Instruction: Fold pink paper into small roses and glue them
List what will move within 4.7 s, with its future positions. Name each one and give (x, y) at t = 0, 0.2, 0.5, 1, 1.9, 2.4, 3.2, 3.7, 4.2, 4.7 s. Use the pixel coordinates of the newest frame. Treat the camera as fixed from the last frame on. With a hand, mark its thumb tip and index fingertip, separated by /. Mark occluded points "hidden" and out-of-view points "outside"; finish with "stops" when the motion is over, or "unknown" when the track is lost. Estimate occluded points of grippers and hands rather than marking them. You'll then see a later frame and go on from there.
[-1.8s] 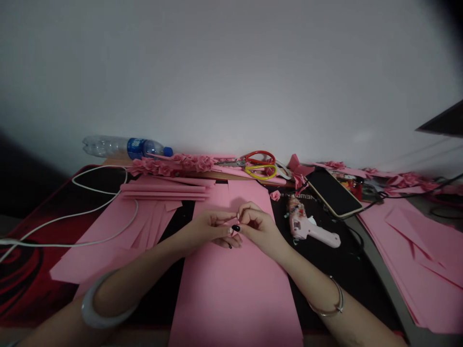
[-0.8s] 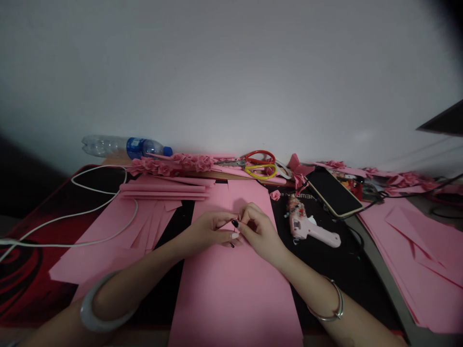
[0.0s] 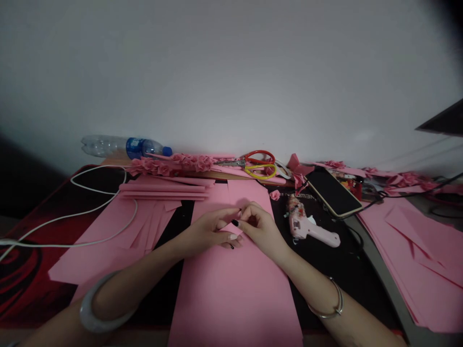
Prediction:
left hand: (240, 238)/(247, 214) (240, 239)/(247, 211) (241, 240)/(247, 209) (242, 242)/(248, 221) (232, 221)/(236, 222) (228, 221)/(230, 224) (225, 219)/(226, 226) (229, 220)/(225, 227) (233, 216)/(226, 223) (236, 226)/(235, 219)
right hand: (238, 221)/(246, 226) (235, 221)/(244, 224) (234, 222)/(241, 228) (234, 226)/(245, 234) (233, 227)/(244, 233) (233, 226)/(244, 233) (236, 225)/(242, 231) (237, 224)/(242, 231) (236, 219)/(247, 233) (237, 220)/(252, 234)

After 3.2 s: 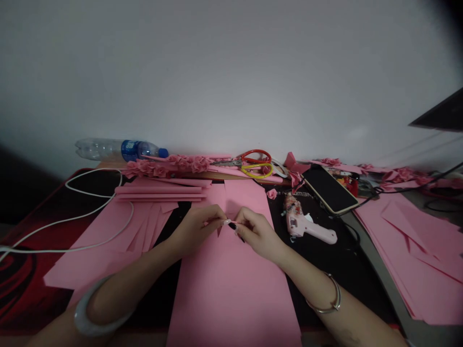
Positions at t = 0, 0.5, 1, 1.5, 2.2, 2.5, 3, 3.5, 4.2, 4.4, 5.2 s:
small folded pink paper: (229, 223) (230, 227) (232, 228) (235, 233) (232, 215) (230, 216) (228, 214) (226, 213) (232, 226) (232, 228) (231, 222)
left hand: (222, 219)/(224, 226) (227, 220)/(223, 227) (230, 216)/(224, 223) (234, 226)/(233, 219) (234, 220)/(234, 216) (231, 214)/(235, 217) (230, 215)/(230, 216) (231, 222)/(230, 221) (236, 234)/(230, 219) (237, 240)/(230, 222) (230, 222)/(234, 221)
right hand: (234, 225)/(240, 230) (235, 223)/(240, 231) (234, 219)/(245, 233) (235, 220)/(250, 233) (244, 212)/(239, 212) (243, 220)/(230, 213) (241, 221)/(225, 212) (245, 222)/(226, 213) (239, 221)/(245, 234) (236, 222)/(245, 234) (234, 219)/(242, 227)

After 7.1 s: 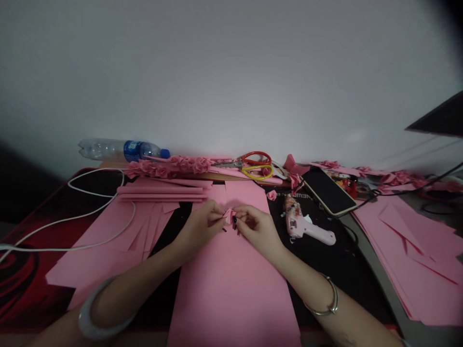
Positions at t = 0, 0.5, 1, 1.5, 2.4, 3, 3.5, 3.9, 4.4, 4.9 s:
small folded pink paper: (229, 216) (231, 216) (231, 218) (230, 219) (226, 216) (226, 215) (232, 224) stops
left hand: (231, 218)/(226, 218) (231, 219)/(225, 217) (234, 219)/(239, 216) (234, 219)/(238, 217) (230, 212)/(233, 207) (229, 212)/(233, 208) (235, 224)/(236, 214) (236, 226)/(237, 214) (233, 226)/(238, 211) (232, 223)/(232, 213)
right hand: (238, 221)/(231, 213) (241, 221)/(235, 209) (242, 217)/(235, 213) (241, 219)/(235, 217) (240, 231)/(226, 210) (243, 229)/(228, 210) (237, 220)/(246, 231) stops

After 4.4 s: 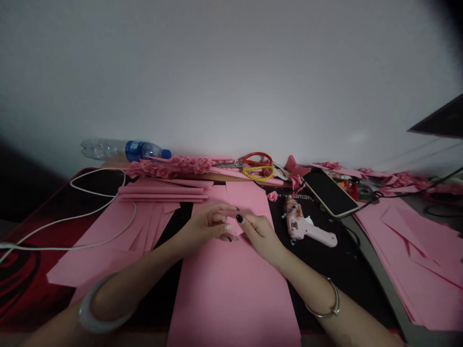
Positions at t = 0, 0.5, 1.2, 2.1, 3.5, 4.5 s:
left hand: (234, 227)/(239, 212) (233, 224)/(233, 214) (229, 218)/(236, 209) (224, 221)/(233, 214) (226, 204)/(225, 228) (231, 215)/(233, 242)

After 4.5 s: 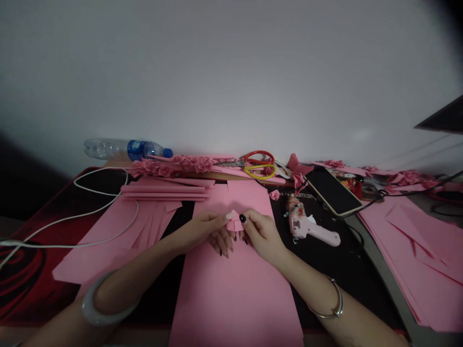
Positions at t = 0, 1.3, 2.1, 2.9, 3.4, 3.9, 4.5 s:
left hand: (233, 214)/(234, 240) (238, 222)/(237, 233) (239, 228)/(232, 235) (234, 216)/(227, 229) (234, 219)/(227, 235) (231, 217)/(233, 235) (233, 213)/(233, 222)
right hand: (242, 219)/(244, 233) (242, 217)/(244, 232) (242, 217)/(245, 231) (240, 216)/(245, 226) (231, 235)/(237, 238) (239, 223)/(239, 235) (241, 216)/(243, 231)

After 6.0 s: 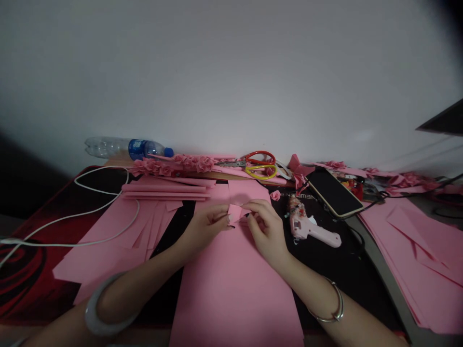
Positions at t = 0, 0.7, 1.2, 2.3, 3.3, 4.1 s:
small folded pink paper: (235, 213) (235, 219) (231, 220) (229, 217) (237, 230) (240, 214)
left hand: (237, 218)/(244, 216) (240, 222)/(245, 218) (235, 216)/(240, 212) (233, 213)/(239, 208) (241, 228)/(239, 217) (234, 213)/(235, 207)
right hand: (251, 215)/(241, 208) (249, 218)/(239, 214) (243, 225)/(234, 213) (243, 233)/(230, 208) (239, 219)/(244, 236) (250, 209)/(252, 221)

